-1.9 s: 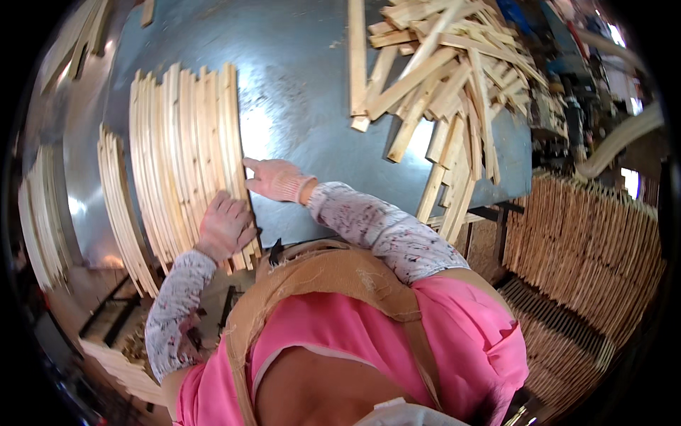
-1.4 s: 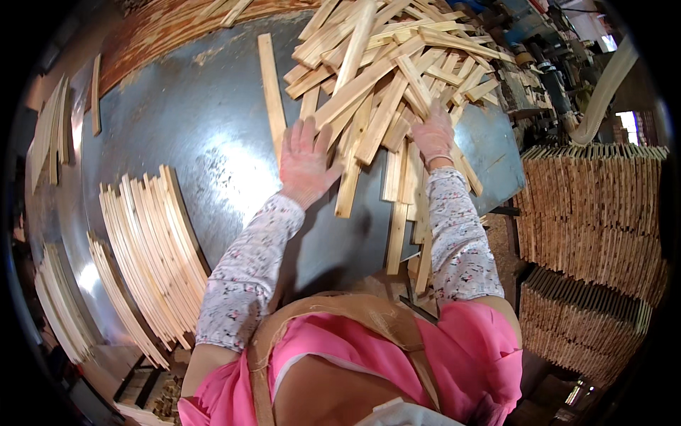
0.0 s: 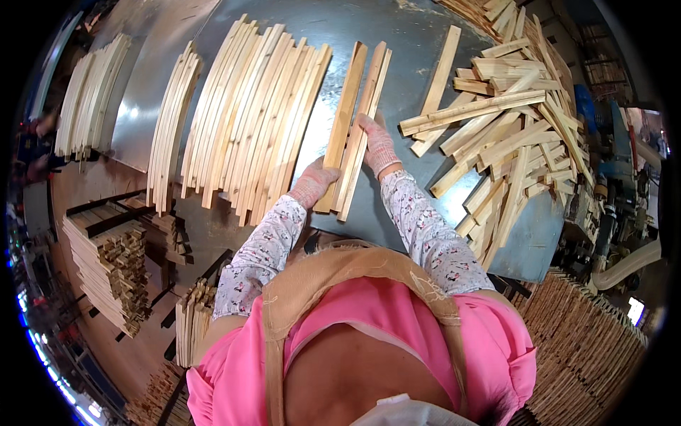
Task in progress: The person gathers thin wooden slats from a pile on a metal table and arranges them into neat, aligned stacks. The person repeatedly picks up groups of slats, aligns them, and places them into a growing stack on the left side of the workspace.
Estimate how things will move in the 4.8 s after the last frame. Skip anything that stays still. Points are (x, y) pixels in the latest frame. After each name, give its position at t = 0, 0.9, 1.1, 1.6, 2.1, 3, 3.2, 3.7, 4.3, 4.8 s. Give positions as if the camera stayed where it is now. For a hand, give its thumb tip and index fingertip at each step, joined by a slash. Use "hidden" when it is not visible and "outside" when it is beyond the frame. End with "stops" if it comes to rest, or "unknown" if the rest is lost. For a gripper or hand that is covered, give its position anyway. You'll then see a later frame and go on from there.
thin wooden slat: hidden (513, 238) (466, 317) hidden hidden hidden hidden hidden hidden hidden
pair of curved wooden slats: hidden hidden hidden (361, 59) (411, 99) (363, 134) (321, 114) (310, 105) stops
long curved wooden slat: hidden (507, 78) (507, 78) (507, 78) (507, 78) (507, 78) (507, 78) (494, 91) (416, 96) (380, 108)
pale wooden slat: hidden hidden hidden hidden (481, 126) (481, 126) (481, 126) (481, 126) (519, 150) (491, 144)
left hand: (341, 172)/(339, 164) (413, 116)/(401, 87) (417, 125)/(411, 96) (364, 155)/(364, 140) (384, 165)/(373, 134) (349, 175)/(350, 165) (336, 167)/(339, 146) (439, 57)/(443, 36) (427, 120)/(430, 133) (374, 166)/(368, 155)
right hand: (358, 116)/(358, 115) (491, 246)/(501, 245) (461, 313)/(461, 315) (461, 280)/(459, 276) (423, 321)/(419, 315) (351, 188)/(358, 169) (315, 201)/(320, 189) (450, 144)/(479, 130) (507, 162)/(529, 158) (476, 164)/(496, 158)

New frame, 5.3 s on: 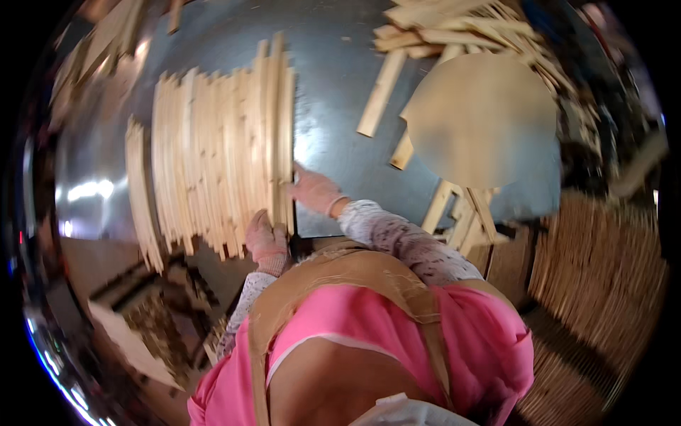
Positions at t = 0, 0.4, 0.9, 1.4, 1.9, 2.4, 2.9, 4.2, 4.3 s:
wide stack of aligned wooden slats: (218, 160) (218, 160) (218, 160) (218, 160) (218, 160) (218, 160) (218, 160) (236, 161) (235, 162)
thin curved wooden slat: hidden (146, 169) (156, 175) (173, 165) (173, 165) (173, 165) (173, 165) hidden hidden
knotty wooden slat: hidden hidden (438, 114) (438, 114) (428, 108) (388, 70) (371, 154) hidden hidden
flat pale wooden slat: (381, 92) (381, 92) (381, 92) (381, 92) (381, 92) (399, 83) (384, 150) hidden hidden
long pale wooden slat: hidden hidden (483, 103) (483, 103) (462, 61) (463, 98) (446, 80) hidden hidden
left hand: (281, 224)/(268, 211) (177, 240)/(168, 236) (171, 251)/(158, 249) (303, 147)/(294, 131) (391, 163)/(388, 135) (377, 135)/(357, 111) (355, 212)/(352, 197) (181, 208)/(161, 206) (178, 203)/(159, 199)
right hand: (289, 185)/(299, 165) (281, 182)/(293, 146) (292, 172)/(305, 149) (456, 205)/(473, 194) (457, 110)/(480, 93) (481, 161)/(487, 136) (429, 81)/(427, 79) (293, 162)/(315, 139) (291, 161)/(313, 136)

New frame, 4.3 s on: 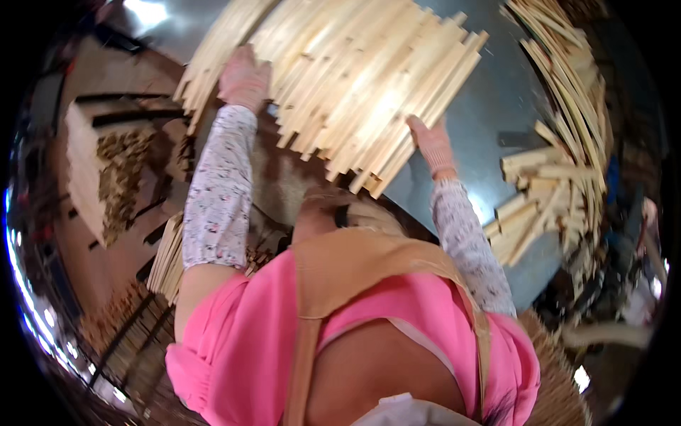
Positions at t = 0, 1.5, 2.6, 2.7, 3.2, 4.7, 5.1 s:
wide stack of aligned wooden slats: (362, 75) (397, 90) (433, 60) (445, 36) (416, 22) (366, 42) (366, 42)
narrow bundle of wooden slats: (218, 51) (218, 51) (218, 51) (218, 51) (218, 51) outside outside
left hand: (269, 64)/(249, 45) (314, 103)/(292, 95) (357, 3)/outside outside outside (240, 59)/(213, 34) (242, 56)/(213, 33)
right hand: (414, 117)/(438, 113) (464, 139)/(475, 143) (521, 92)/(525, 80) (545, 87)/(549, 74) (526, 108)/(537, 90) (457, 51)/(467, 42) (452, 19)/(452, 16)

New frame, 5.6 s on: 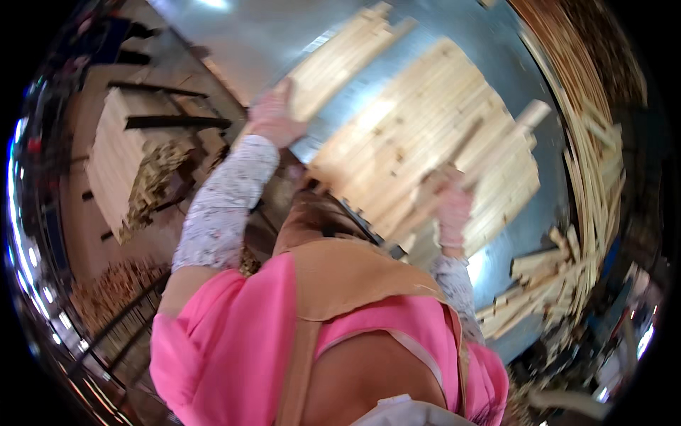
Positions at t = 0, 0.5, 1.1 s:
narrow bundle of wooden slats: (338, 62) (116, 99) (116, 123)
slender curved wooden slat: (484, 165) (300, 64) (250, 59)
left hand: (307, 122)/(287, 79) (151, 129)/(126, 140) (134, 123)/(119, 134)
right hand: (446, 180)/(454, 170) (306, 150)/(317, 143) (263, 142)/(276, 119)

